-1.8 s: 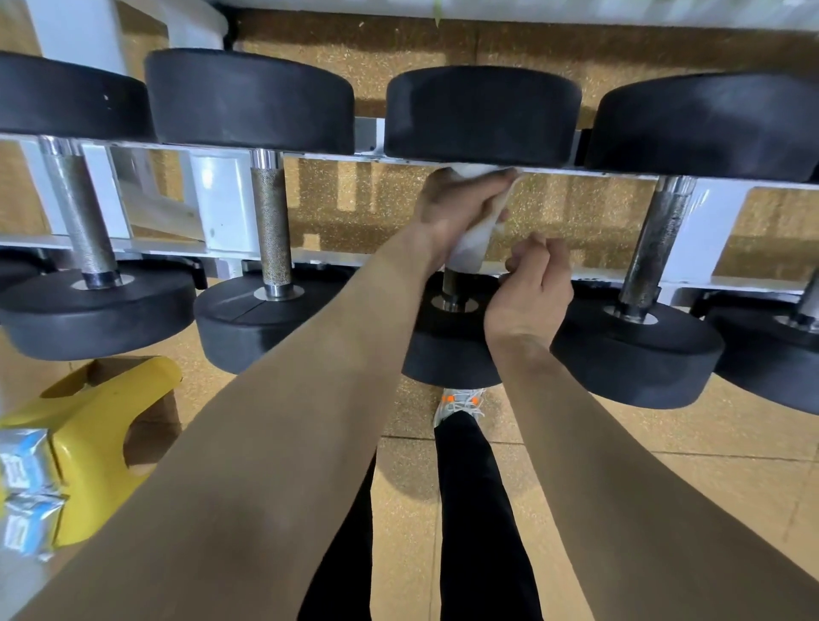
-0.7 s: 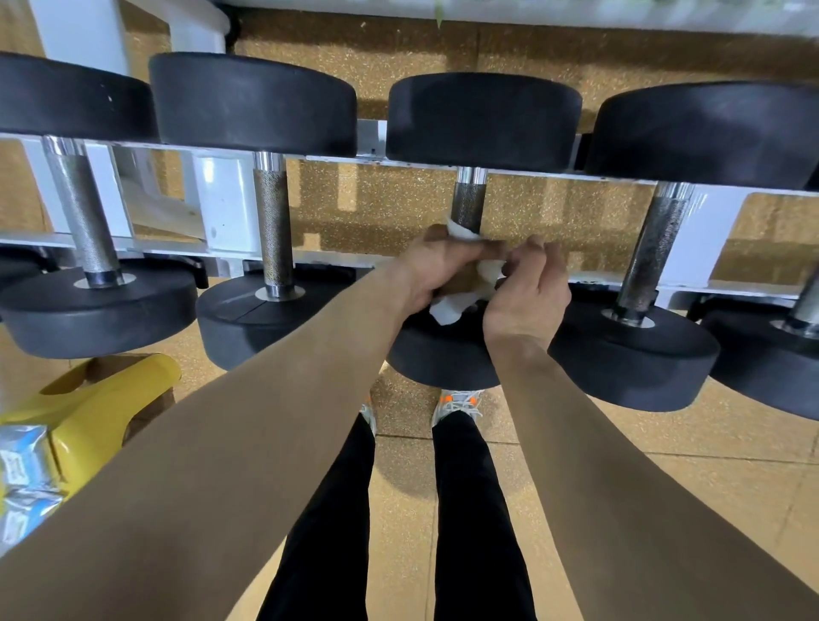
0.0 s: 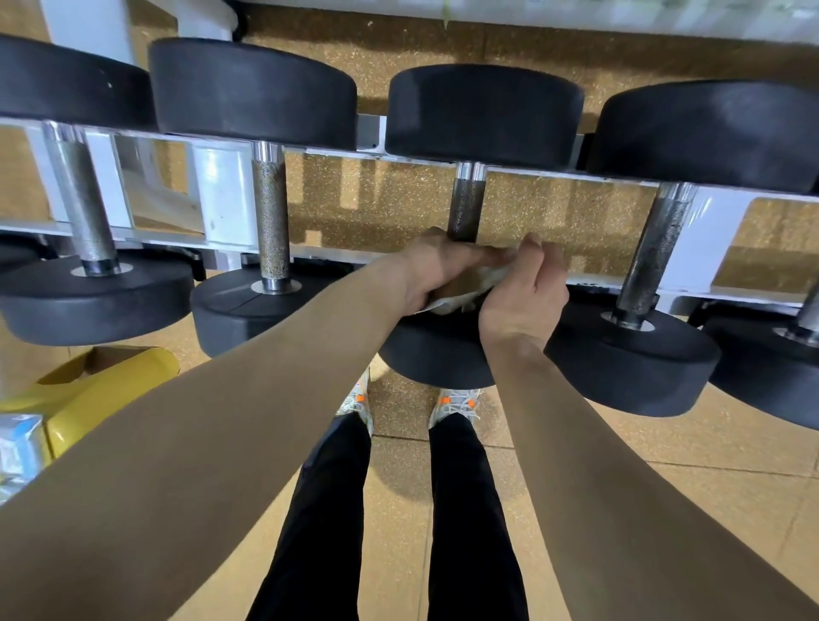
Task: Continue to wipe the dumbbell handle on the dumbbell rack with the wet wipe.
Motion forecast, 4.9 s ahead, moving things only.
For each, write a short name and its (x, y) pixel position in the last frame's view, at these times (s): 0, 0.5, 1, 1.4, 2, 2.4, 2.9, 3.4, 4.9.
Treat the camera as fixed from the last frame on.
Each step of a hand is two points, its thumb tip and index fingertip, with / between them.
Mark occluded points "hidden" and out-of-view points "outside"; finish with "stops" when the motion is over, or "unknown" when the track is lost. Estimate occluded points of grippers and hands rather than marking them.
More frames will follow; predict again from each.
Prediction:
white stained wet wipe: (466, 288) (468, 274) (457, 272) (453, 279) (468, 236) (496, 240) (481, 222) (475, 266) (447, 286)
left hand: (515, 254)/(493, 270) (500, 264)/(474, 255) (446, 271)/(448, 217) (426, 279)/(419, 270) (430, 223)/(401, 213) (489, 200)/(467, 214) (516, 199)/(499, 220) (459, 195)/(484, 249) (442, 274)/(449, 286)
right hand: (535, 239)/(509, 259) (537, 238)/(508, 262) (510, 248)/(503, 247) (476, 277)/(483, 251) (496, 255)/(518, 215) (527, 265)/(539, 246) (512, 293)/(512, 274) (508, 296)/(505, 279) (505, 294)/(503, 279)

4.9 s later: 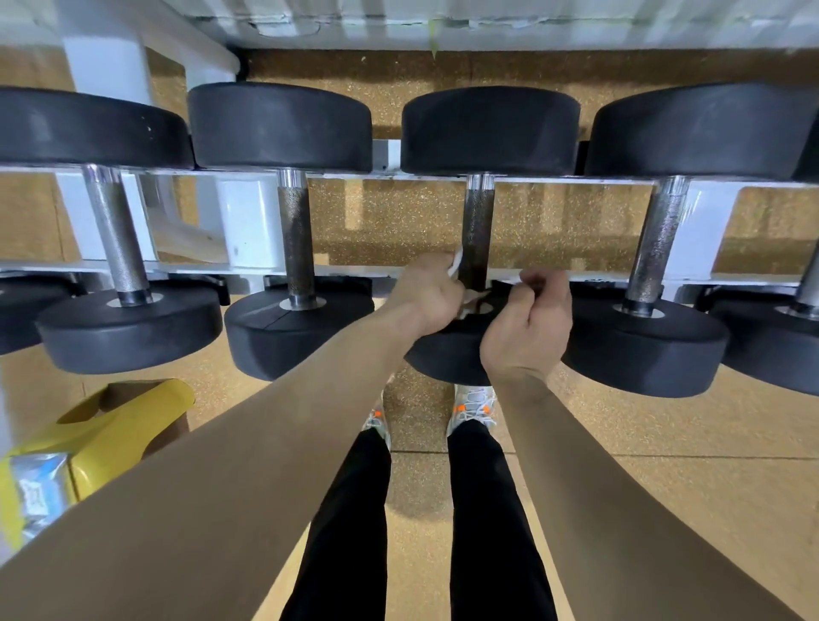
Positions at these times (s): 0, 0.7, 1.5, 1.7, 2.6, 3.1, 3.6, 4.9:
white stained wet wipe: (466, 289) (472, 265) (449, 223) (468, 228) (466, 240) (498, 268) (594, 299) (665, 230)
left hand: (460, 279)/(468, 289) (455, 275)/(459, 246) (408, 269)/(399, 253) (404, 261)/(405, 254) (408, 248)/(411, 253) (427, 249)/(431, 252) (567, 294)/(559, 281) (631, 175)/(576, 187)
right hand: (523, 292)/(519, 278) (495, 262)/(487, 261) (436, 201)/(461, 219) (439, 182)/(447, 189) (435, 186)/(445, 207) (493, 297)/(478, 282) (643, 289)/(632, 282) (746, 192)/(723, 216)

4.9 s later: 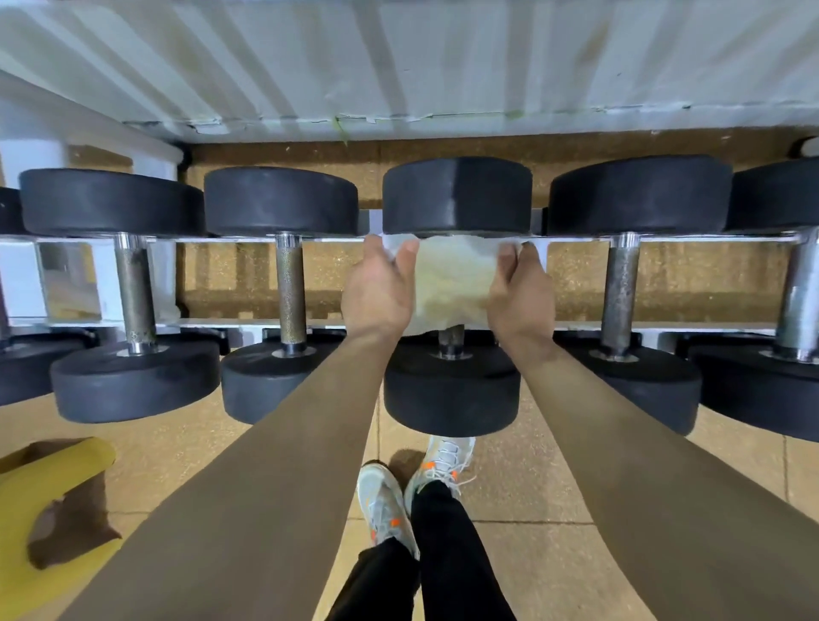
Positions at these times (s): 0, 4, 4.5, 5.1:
right hand: (510, 245)/(505, 267) (486, 308)/(480, 325) (485, 311)/(479, 323) (495, 312)/(482, 318)

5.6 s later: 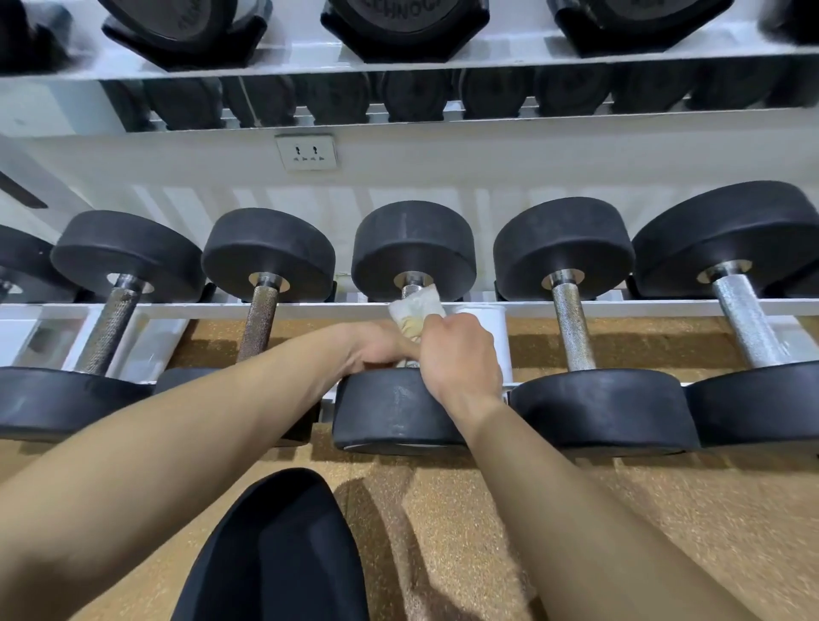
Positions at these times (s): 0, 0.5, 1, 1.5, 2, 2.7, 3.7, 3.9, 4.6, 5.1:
white stained wet wipe: (415, 314) (426, 303) (432, 330) (418, 322) (397, 318) (409, 318) (408, 324) (417, 319) (482, 301) (617, 291)
left hand: (436, 374)/(432, 363) (432, 327)/(413, 305) (442, 323)/(430, 335) (371, 315)/(382, 295) (344, 301)/(351, 289) (344, 294)/(354, 293) (341, 295)/(354, 296) (343, 294)/(353, 295) (445, 283)/(433, 283) (611, 263)/(592, 285)
right hand: (443, 318)/(434, 332) (442, 306)/(457, 299) (464, 300)/(454, 300) (457, 289)/(469, 292) (383, 334)/(392, 336) (384, 343)/(389, 345) (386, 361)/(389, 353) (378, 301)/(392, 299) (483, 310)/(474, 309) (624, 315)/(621, 304)

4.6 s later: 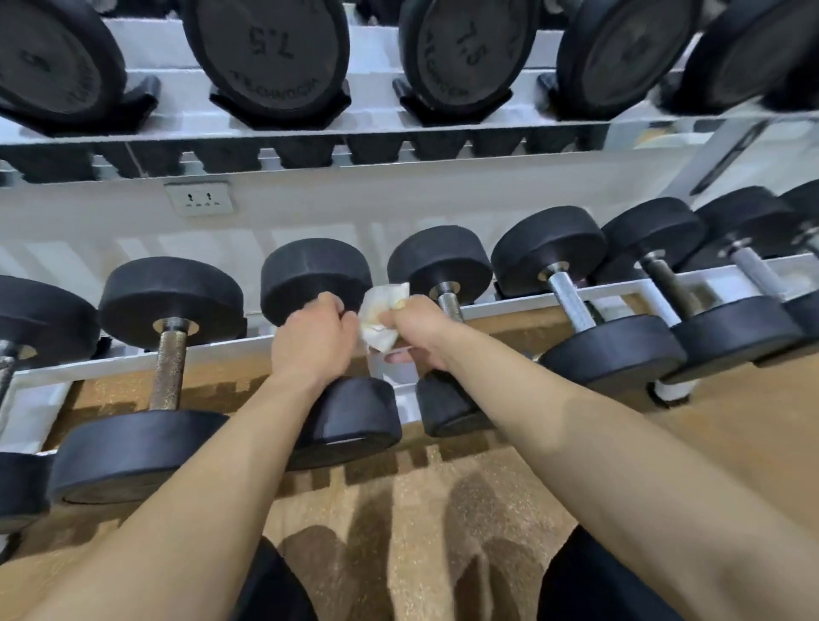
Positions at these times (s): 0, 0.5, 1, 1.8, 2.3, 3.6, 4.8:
white stained wet wipe: (381, 315) (479, 294) (500, 249) (463, 313) (450, 321) (449, 324) (456, 315)
left hand: (348, 304)/(338, 306) (470, 274)/(461, 291) (478, 202)/(467, 225) (433, 300)/(428, 301) (417, 290)/(405, 302) (415, 315)/(422, 325) (421, 306)/(425, 324)
right hand: (383, 323)/(376, 322) (488, 311)/(485, 303) (526, 248)/(525, 251) (466, 269)/(470, 286) (486, 307)/(482, 310) (434, 338)/(441, 342) (430, 310)/(426, 318)

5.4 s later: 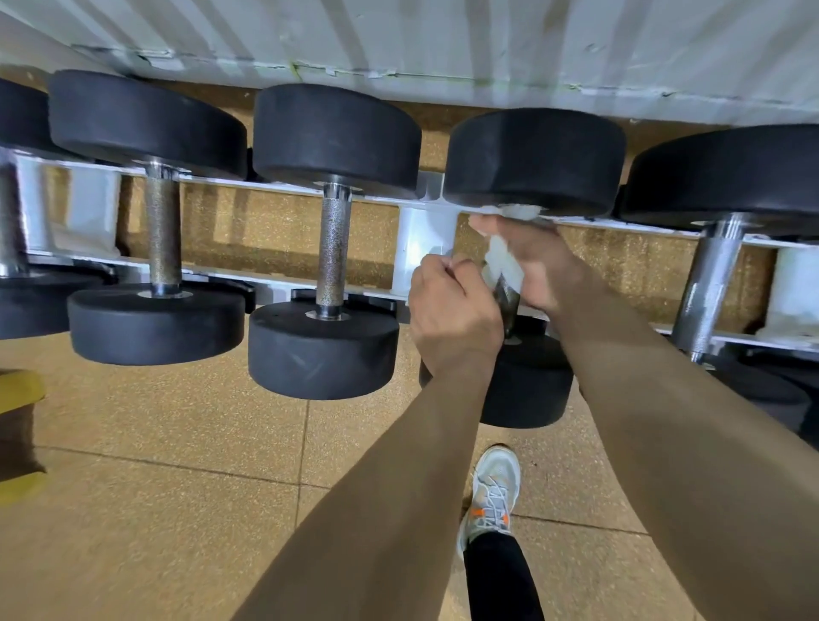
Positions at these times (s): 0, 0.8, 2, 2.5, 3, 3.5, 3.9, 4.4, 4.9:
white stained wet wipe: (503, 256) (508, 257) (559, 276) (523, 302) (521, 279) (515, 277) (513, 284) (518, 289) (515, 298)
left hand: (456, 258)/(463, 269) (460, 253)/(462, 272) (561, 278)/(549, 251) (491, 295)/(473, 259) (474, 296)/(479, 251) (443, 270)/(448, 231) (439, 289)/(447, 262) (557, 259)/(530, 279) (558, 287)/(529, 294)
right hand: (466, 218)/(471, 221) (464, 252)/(469, 264) (575, 254)/(564, 262) (591, 292)/(589, 279) (573, 281)/(584, 240) (549, 306)/(558, 260) (566, 310)/(577, 268) (576, 319)/(575, 308) (575, 313)/(567, 307)

